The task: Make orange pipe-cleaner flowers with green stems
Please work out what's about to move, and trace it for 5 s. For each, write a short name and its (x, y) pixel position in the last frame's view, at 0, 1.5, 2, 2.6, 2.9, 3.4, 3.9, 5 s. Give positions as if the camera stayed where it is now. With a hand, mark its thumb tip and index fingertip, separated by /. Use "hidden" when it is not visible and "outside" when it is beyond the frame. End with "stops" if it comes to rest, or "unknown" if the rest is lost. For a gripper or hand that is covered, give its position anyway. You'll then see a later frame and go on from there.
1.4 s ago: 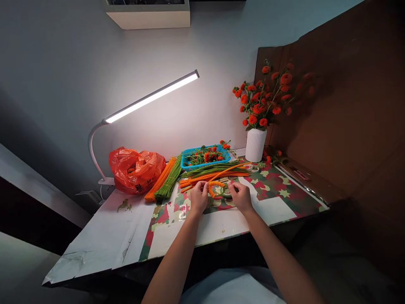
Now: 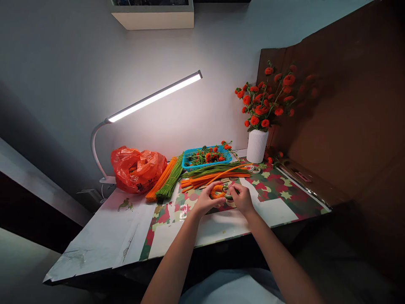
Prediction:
orange pipe-cleaner flower with green stem: (217, 193) (213, 192) (210, 189) (201, 181) (203, 182) (203, 185) (202, 182) (199, 188)
left hand: (226, 197)/(224, 185) (216, 192)/(216, 194) (217, 188)/(214, 191) (201, 188)/(201, 191) (199, 184)/(201, 191) (194, 185)/(189, 191) (191, 183)/(187, 189) (205, 192)/(202, 187)
right hand: (230, 185)/(233, 195) (235, 181)/(236, 193) (233, 179)/(233, 189) (205, 175)/(208, 185) (207, 179)/(211, 187) (209, 179)/(216, 187) (212, 177)/(217, 186) (204, 185)/(210, 193)

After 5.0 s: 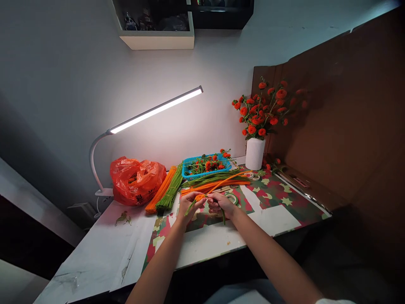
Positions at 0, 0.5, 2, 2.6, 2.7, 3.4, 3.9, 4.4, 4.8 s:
left hand: (208, 201)/(204, 196) (202, 194)/(200, 190) unknown
right hand: (206, 194)/(213, 202) (210, 190)/(213, 199) (204, 197)/(207, 193) (205, 198)/(206, 196) stops

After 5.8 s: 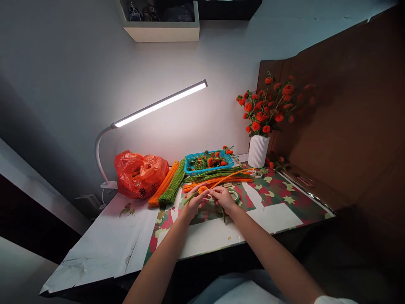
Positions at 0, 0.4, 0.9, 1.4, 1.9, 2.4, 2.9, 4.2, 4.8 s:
orange pipe-cleaner flower with green stem: (203, 190) (200, 191) (196, 188) (195, 187) (193, 186) (198, 186) (200, 193) stops
left hand: (208, 190)/(207, 185) (206, 190)/(204, 188) (200, 188)/(199, 185) (198, 187)/(196, 185) (192, 181)/(196, 187) (198, 185)/(194, 197) (199, 185)/(198, 196) (201, 184)/(201, 195) (199, 183)/(199, 192)
right hand: (208, 190)/(210, 196) (206, 192)/(211, 198) (206, 193)/(211, 198) (206, 193)/(212, 198) (210, 188)/(211, 193) (208, 186)/(206, 188) (196, 185)/(198, 199) (197, 189)/(200, 189) (202, 186)/(198, 186)

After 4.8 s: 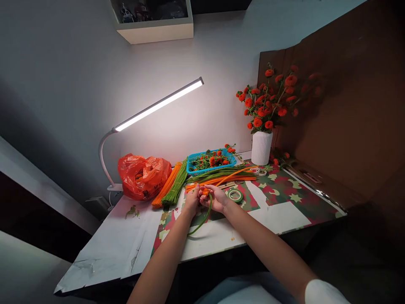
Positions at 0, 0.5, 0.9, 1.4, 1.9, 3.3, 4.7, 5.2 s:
left hand: (201, 183)/(202, 193) (200, 183)/(200, 195) (201, 183)/(201, 194) (199, 183)/(199, 194) (200, 183)/(202, 184) (199, 184)/(205, 187) (201, 185)/(203, 195) (199, 184)/(204, 194)

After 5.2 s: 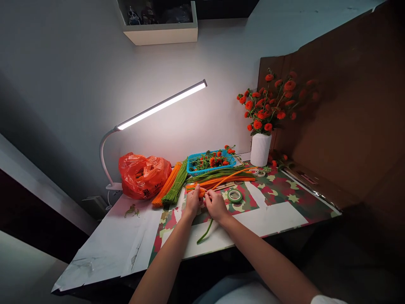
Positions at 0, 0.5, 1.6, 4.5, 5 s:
orange pipe-cleaner flower with green stem: (202, 193) (199, 193) (206, 199) (193, 192) (195, 191)
left hand: (200, 183)/(204, 193) (197, 182)/(196, 190) (205, 187)/(204, 197) (190, 183)/(191, 189) (190, 183)/(191, 186)
right hand: (207, 194)/(204, 199) (204, 196)/(202, 201) (200, 194)/(203, 195) (197, 196)/(195, 203) (200, 193)/(196, 199)

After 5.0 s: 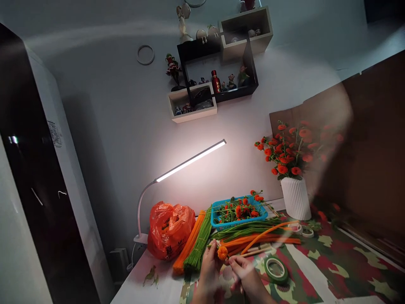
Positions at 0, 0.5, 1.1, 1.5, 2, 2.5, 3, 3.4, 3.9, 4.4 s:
orange pipe-cleaner flower with green stem: (223, 253) (228, 250) (221, 259) (229, 251) (226, 249) (228, 255) (230, 251) (234, 267) (232, 266) (224, 252)
left hand: (217, 240)/(218, 244) (207, 240)/(211, 238) (202, 237)/(208, 243) (227, 250)/(228, 240) (229, 252)/(228, 246) (233, 255)/(232, 253) (225, 247)/(226, 247) (234, 255)/(233, 255) (230, 247)/(230, 249) (217, 239)/(217, 242)
right hand: (230, 257)/(225, 266) (233, 251)/(232, 259) (228, 260)/(227, 267) (233, 253)/(232, 257) (235, 255)/(236, 261) (237, 255)/(237, 261) (232, 253)/(234, 260) (231, 254)/(231, 258) (228, 254)/(229, 261) (227, 262)/(228, 267)

